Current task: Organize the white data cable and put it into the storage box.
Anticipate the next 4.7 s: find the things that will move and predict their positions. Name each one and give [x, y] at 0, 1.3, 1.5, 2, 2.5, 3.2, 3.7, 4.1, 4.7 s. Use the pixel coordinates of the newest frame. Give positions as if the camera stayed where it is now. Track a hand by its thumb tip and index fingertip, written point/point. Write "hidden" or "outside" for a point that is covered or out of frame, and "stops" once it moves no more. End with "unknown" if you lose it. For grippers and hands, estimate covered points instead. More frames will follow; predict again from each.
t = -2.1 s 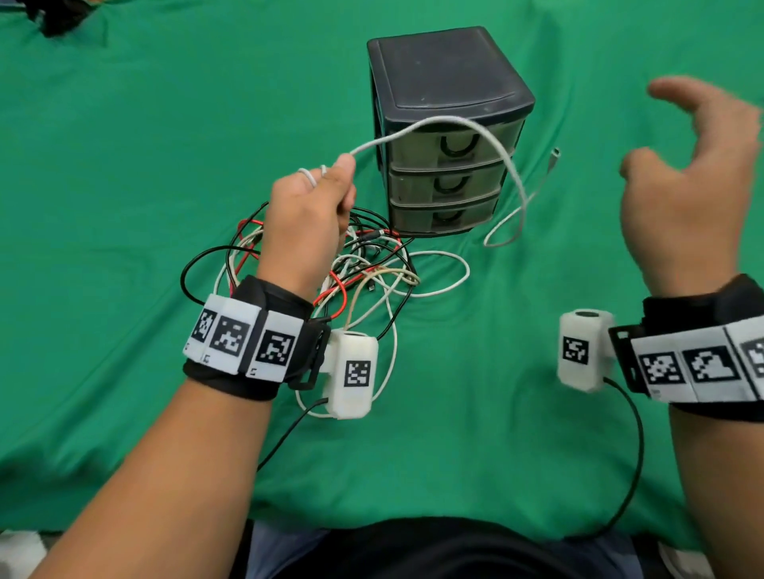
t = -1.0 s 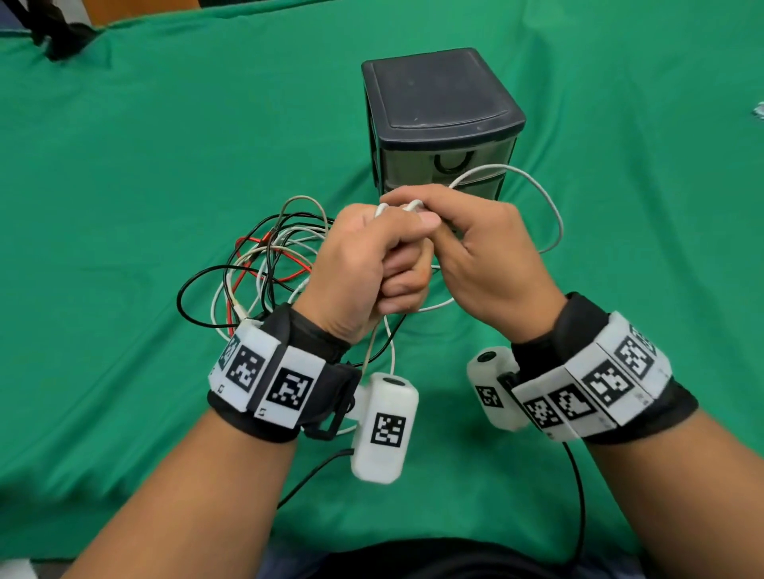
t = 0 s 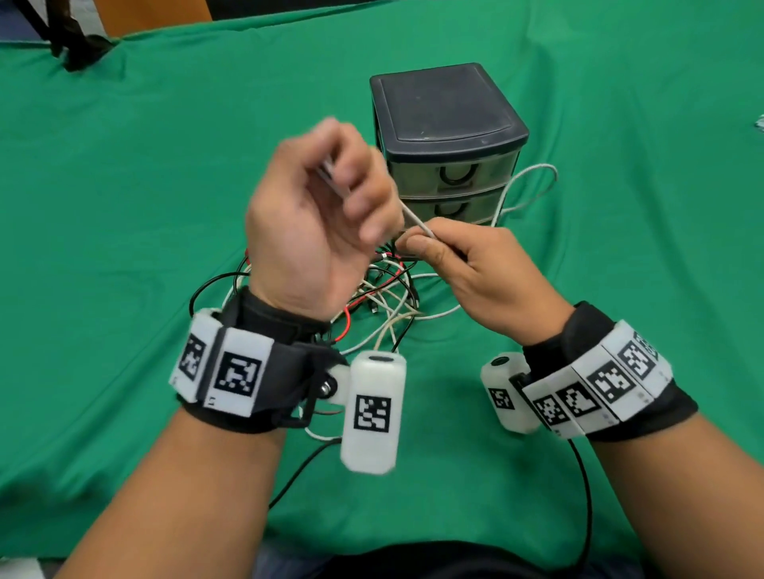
white data cable: [406, 211] [350, 164] [324, 142] [341, 184] [438, 213] [424, 268] [398, 242] [396, 241] [404, 214]
left hand: [344, 133]/[351, 187] [383, 151]/[379, 223] [361, 125]/[374, 173] [400, 189]/[391, 204] [407, 195]/[397, 284] [458, 233]/[395, 297] [411, 208]/[369, 277] [410, 214]/[371, 274] [399, 175]/[383, 257]
right hand: [410, 237]/[404, 248] [413, 251]/[403, 267] [406, 279]/[381, 269] [414, 287]/[385, 254] [456, 238]/[423, 210] [443, 217]/[409, 233] [440, 222]/[428, 234] [431, 236]/[387, 241] [439, 220]/[418, 195]

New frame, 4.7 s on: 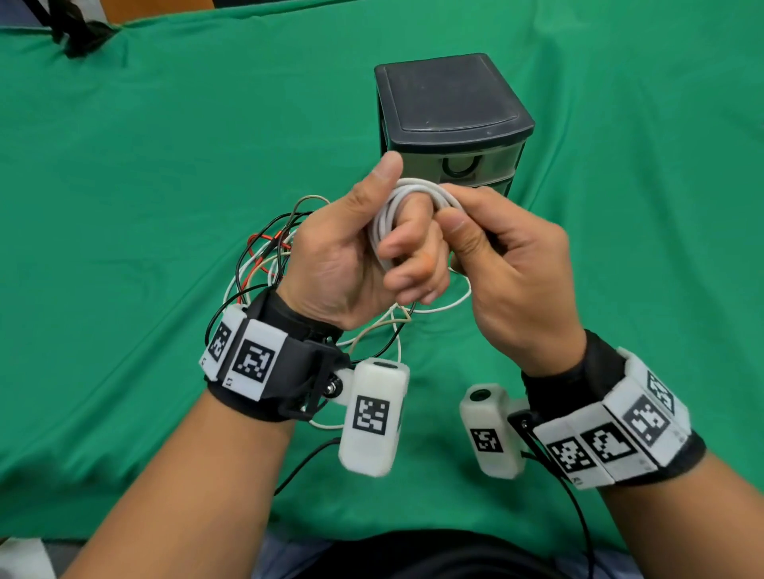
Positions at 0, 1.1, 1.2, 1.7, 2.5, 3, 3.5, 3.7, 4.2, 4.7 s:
white data cable: [408, 203] [408, 205] [407, 204] [433, 219] [421, 223] [434, 235] [445, 228] [454, 214] [461, 231] [415, 206]
left hand: [403, 163]/[387, 244] [419, 171]/[381, 261] [417, 167]/[377, 258] [403, 158]/[424, 210] [389, 164]/[397, 202] [414, 173]/[420, 211] [423, 170]/[433, 211] [446, 175]/[440, 214] [462, 199]/[436, 223] [384, 152]/[393, 194]
right hand: [442, 209]/[422, 184] [425, 212]/[427, 159] [426, 210]/[433, 153] [444, 186]/[437, 158] [422, 221]/[442, 190] [435, 267]/[445, 215] [426, 262]/[447, 209] [438, 245]/[451, 207] [444, 256]/[451, 226] [436, 249]/[450, 223]

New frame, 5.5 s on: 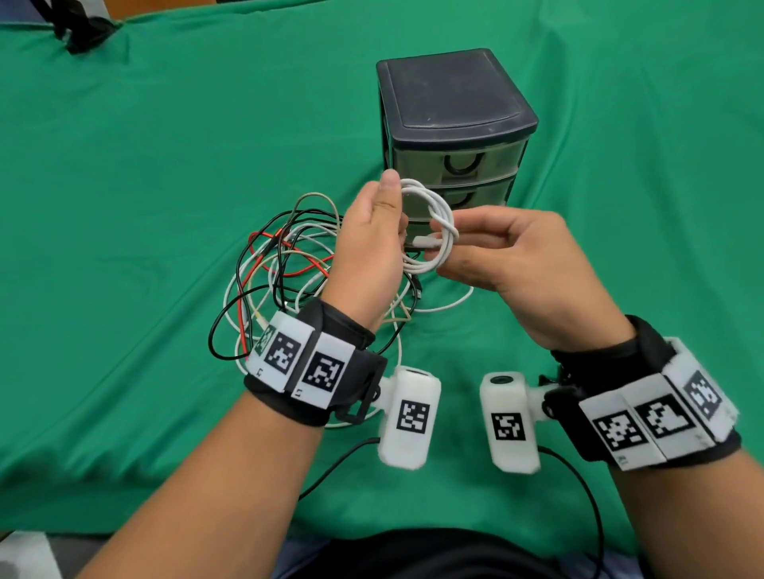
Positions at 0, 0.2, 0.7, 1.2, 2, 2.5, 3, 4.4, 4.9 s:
white data cable: [430, 224] [431, 223] [441, 232] [491, 258] [456, 270] [484, 316] [495, 233] [439, 253] [437, 246]
translucent plastic drawer: [446, 235] [446, 235] [446, 235] [446, 235] [443, 236] [461, 261] [451, 277] stops
left hand: [387, 172]/[411, 205] [393, 172]/[410, 208] [414, 192]/[428, 217] [408, 186]/[401, 144] [399, 200]/[433, 123] [398, 198]/[432, 123] [406, 198]/[431, 122] stops
right hand: [437, 262]/[430, 226] [419, 260]/[425, 218] [422, 272]/[413, 248] [495, 273]/[471, 228] [475, 266]/[447, 228] [501, 314]/[458, 298] [496, 262]/[487, 217] [444, 254]/[450, 271] [456, 243]/[449, 244]

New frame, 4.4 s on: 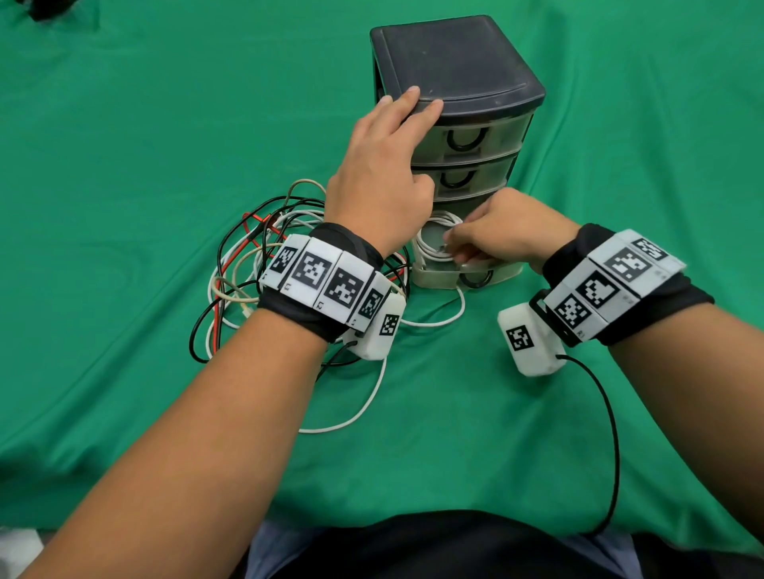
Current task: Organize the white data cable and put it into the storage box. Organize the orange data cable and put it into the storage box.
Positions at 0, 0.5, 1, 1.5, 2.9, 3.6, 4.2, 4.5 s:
orange data cable: [251, 236] [251, 236] [251, 236] [251, 236] [251, 236] [251, 236] [309, 291] [321, 275]
dark three-drawer storage box: [457, 117] [457, 117] [457, 117] [460, 120] [429, 139] stops
translucent plastic drawer: [463, 265] [463, 265] [463, 265] [449, 263] [430, 294] stops
tangled bunch of cables: [257, 253] [257, 253] [257, 253] [257, 253] [343, 287] [336, 279] [309, 303] [319, 292]
beige cable: [307, 180] [307, 180] [307, 180] [307, 180] [399, 143] [360, 198] [372, 215] [372, 215]
black cable: hidden hidden hidden hidden [384, 324] [384, 324] [282, 175] [340, 138]
left hand: [406, 176]/[433, 98] [405, 175]/[433, 100] [404, 174]/[433, 100] [400, 173]/[436, 100] [325, 231]/[316, 264] [257, 258]/[275, 232] [309, 182]/[315, 153] [297, 236]/[298, 204]
right hand: [444, 237]/[450, 255] [456, 225]/[448, 227] [457, 233]/[453, 229] [451, 237]/[465, 234] [454, 127]/[436, 141] [367, 181]/[355, 171] [293, 198]/[316, 119] [392, 100]/[392, 114]

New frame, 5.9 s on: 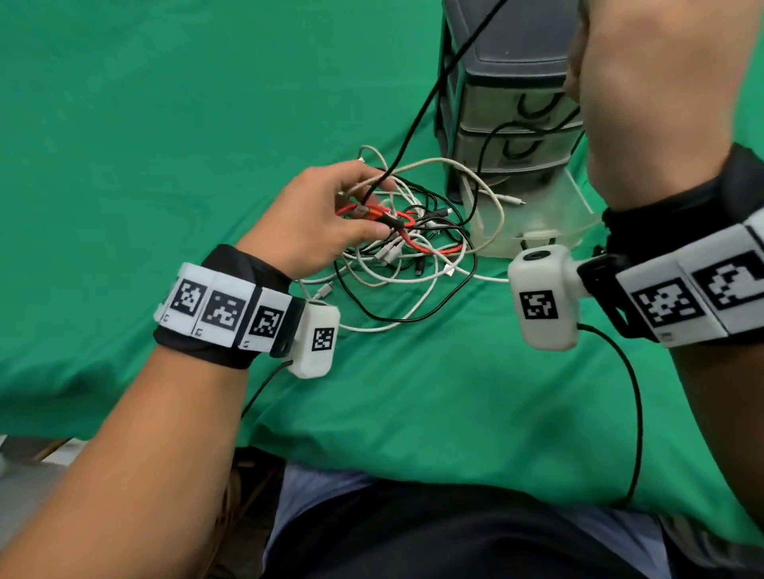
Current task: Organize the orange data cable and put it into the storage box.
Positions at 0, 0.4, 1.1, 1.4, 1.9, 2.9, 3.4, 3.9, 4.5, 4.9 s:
orange data cable: hidden hidden [377, 218] [382, 207] [380, 218] [394, 42] [422, 29] [389, 26] [435, 143] [417, 91]
tangled bunch of cables: hidden hidden [389, 239] [389, 239] [390, 242] [395, 246] [399, 245] [405, 240] [410, 227] [409, 227]
black cable: hidden hidden [518, 281] [516, 286] [476, 358] stops

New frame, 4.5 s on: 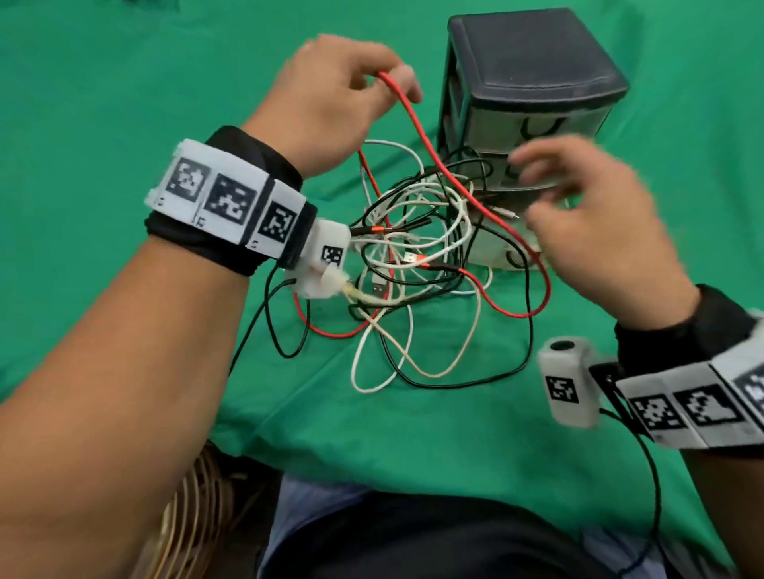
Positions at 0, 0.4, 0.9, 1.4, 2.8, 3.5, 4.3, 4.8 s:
orange data cable: [442, 165] [426, 115] hidden hidden [455, 28] [386, 161] [333, 293] [561, 281]
tangled bunch of cables: [415, 245] [414, 245] hidden hidden [404, 255] [390, 271] [401, 265] [415, 288]
left hand: [415, 63]/[418, 95] [421, 131]/[456, 128] unknown
right hand: [535, 205]/[503, 166] [435, 110]/[451, 96] unknown

